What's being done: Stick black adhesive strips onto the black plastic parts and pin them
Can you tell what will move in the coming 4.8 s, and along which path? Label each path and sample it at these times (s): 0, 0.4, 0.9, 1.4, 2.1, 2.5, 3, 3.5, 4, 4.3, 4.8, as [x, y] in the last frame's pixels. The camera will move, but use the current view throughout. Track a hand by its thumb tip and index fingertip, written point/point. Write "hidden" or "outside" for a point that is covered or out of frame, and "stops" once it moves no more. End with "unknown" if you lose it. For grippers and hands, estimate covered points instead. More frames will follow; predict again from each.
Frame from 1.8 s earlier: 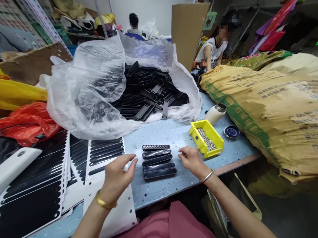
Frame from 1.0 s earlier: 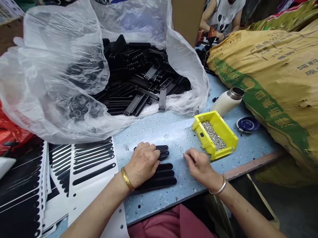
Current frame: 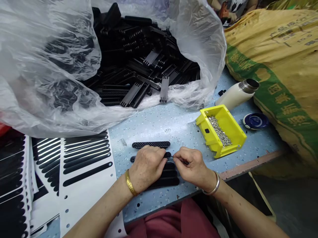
black plastic part: [166, 155] [166, 155] [166, 155] [165, 156] [165, 156] [165, 156] [163, 157] [162, 158] [156, 160] stops
thin black pin tool: [174, 157] [173, 156] [172, 156] [171, 158] [183, 151] [178, 151] hidden hidden hidden hidden hidden
left hand: [166, 157]/[164, 159] [165, 157]/[162, 160] [165, 157]/[163, 160] [165, 158]/[163, 160] [165, 158]/[164, 158] [164, 159]/[164, 157] [159, 161]/[165, 156] [159, 161]/[166, 152] [150, 161]/[160, 157] stops
right hand: [176, 157]/[175, 163] [175, 156]/[173, 162] [173, 156]/[171, 161] [171, 157]/[171, 163] [186, 151]/[187, 155] [178, 153]/[178, 155] [167, 157]/[170, 160] [165, 159]/[169, 163] [164, 160]/[168, 165] [167, 161]/[170, 166] [170, 158]/[172, 162]

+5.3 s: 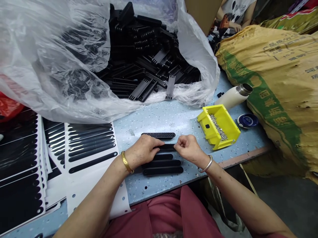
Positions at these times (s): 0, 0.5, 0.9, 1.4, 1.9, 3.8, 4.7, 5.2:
black plastic part: [164, 147] [165, 147] [164, 148] [165, 148] [163, 148] [157, 150] stops
white backing sheet with black strips: [93, 171] [93, 171] [93, 171] [93, 171] [93, 171] [102, 175] [115, 177] [115, 182]
left hand: [158, 149]/[166, 149] [159, 149]/[167, 148] [159, 149]/[167, 149] [159, 149]/[168, 149] [158, 149]/[167, 149] [73, 225]/[67, 208] [79, 188]/[86, 186] [79, 189]/[82, 187]
right hand: [176, 146]/[179, 150] [176, 144]/[181, 149] [172, 144]/[173, 145] [177, 145]/[175, 143] [169, 149]/[168, 144] outside/[102, 223] [109, 237]/outside outside/[95, 227]

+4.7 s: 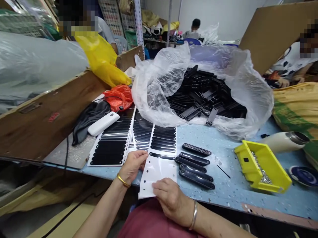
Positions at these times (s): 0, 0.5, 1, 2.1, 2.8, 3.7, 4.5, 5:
black adhesive strip: [162, 156] [162, 156] [150, 150] [204, 143] [196, 147] [194, 149] stops
white backing sheet with black strips: [161, 162] [159, 167] [152, 166] [154, 151] stops
left hand: [151, 154]/[150, 157] [151, 154]/[149, 156] [142, 150]/[141, 149] [184, 146]/[189, 141] [184, 147]/[187, 145] [184, 147]/[187, 144] [184, 145]/[185, 144] [184, 143]/[185, 144]
right hand: [158, 194]/[149, 196] [150, 191]/[152, 182] [151, 150]/[151, 154] [221, 144]/[220, 143] [211, 146]/[212, 144] [206, 148]/[207, 147] stops

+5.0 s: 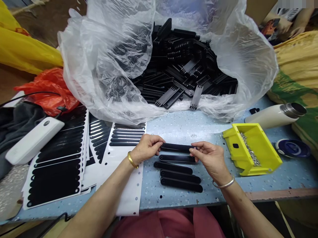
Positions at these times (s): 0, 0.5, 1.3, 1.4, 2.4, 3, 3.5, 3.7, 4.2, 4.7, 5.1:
black plastic part: [177, 149] [177, 149] [176, 148] [176, 149] [177, 149] [177, 149] [180, 150] [180, 150] [181, 160] [184, 162] [185, 168]
black plastic part: [177, 159] [177, 159] [177, 159] [177, 159] [177, 159] [177, 159] [177, 159] [177, 159] [181, 168] [185, 172] [184, 177]
bunch of black plastic parts: [179, 177] [179, 177] [179, 177] [179, 177] [179, 177] [179, 177] [179, 177] [179, 177] [180, 182] [184, 184] [185, 193]
black adhesive strip: [177, 147] [177, 146] [176, 146] [176, 147] [177, 147] [177, 147] [180, 148] [180, 149] [181, 159] [184, 161] [185, 167]
left hand: [163, 143]/[166, 144] [165, 144]/[166, 145] [166, 143]/[166, 145] [166, 143]/[166, 145] [166, 144]/[166, 145] [167, 143]/[166, 145] [174, 144]/[164, 147] [171, 145]/[166, 146] [162, 159]/[163, 145] [165, 160]/[166, 146] [172, 203]/[169, 155]
right hand: [189, 148]/[191, 145] [189, 148]/[191, 146] [191, 148]/[189, 149] [190, 148]/[190, 148] [191, 151]/[192, 151] [192, 150]/[197, 150] [190, 148]/[188, 151] [201, 147]/[194, 146] [205, 153]/[199, 161] [210, 158]/[195, 158] [191, 184]/[197, 153]

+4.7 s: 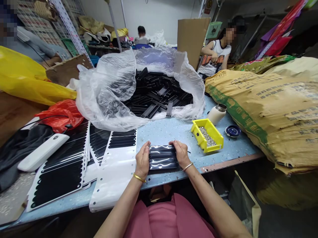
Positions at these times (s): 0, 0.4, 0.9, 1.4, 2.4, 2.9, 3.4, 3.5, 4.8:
black plastic part: [162, 148] [161, 149] [154, 151] [156, 151] [158, 147] [174, 152] [160, 210] hidden hidden
black plastic part: [162, 153] [160, 154] [155, 156] [156, 156] [158, 152] [179, 154] [165, 212] hidden hidden
bunch of black plastic parts: [163, 163] [162, 164] [156, 165] [156, 165] [159, 160] [187, 158] [176, 221] [168, 210] hidden
black adhesive strip: [162, 147] [161, 148] [154, 150] [156, 150] [158, 147] hidden hidden hidden hidden
beige sack: hidden hidden [163, 196] [163, 196] [163, 196] [163, 196] [155, 212] [153, 216] [157, 203]
left hand: [147, 145]/[149, 140] [154, 173]/[149, 142] [152, 174]/[148, 144] [154, 151]/[148, 161] [147, 150]/[148, 156] [153, 204]/[150, 201] unknown
right hand: [175, 140]/[170, 145] [165, 157]/[168, 138] [163, 175]/[158, 150] [161, 174]/[160, 151] [164, 168]/[161, 147] [194, 157]/[193, 158] [182, 221]/[177, 209] [171, 212]/[170, 204] unknown

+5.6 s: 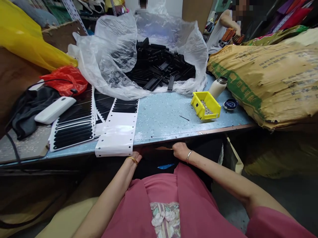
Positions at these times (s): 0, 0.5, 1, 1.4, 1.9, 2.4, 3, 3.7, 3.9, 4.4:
beige sack: [163, 149] [161, 153] hidden hidden hidden hidden [166, 141] stops
black plastic part: hidden hidden hidden [149, 78] [150, 83] [157, 104] [154, 103] [155, 107] [152, 107] [155, 112]
black plastic part: hidden hidden hidden [155, 78] [161, 88] [165, 94] [166, 95] [158, 104] [155, 104] [155, 104]
right hand: [177, 150]/[175, 150] [181, 155]/[179, 157] [170, 119]/[168, 120] [153, 78]/[157, 80] [162, 93]/[164, 90] [165, 98]/[169, 98] [168, 95]/[171, 95] [162, 110]/[161, 103] [164, 105]/[163, 104] [166, 102]/[169, 104]

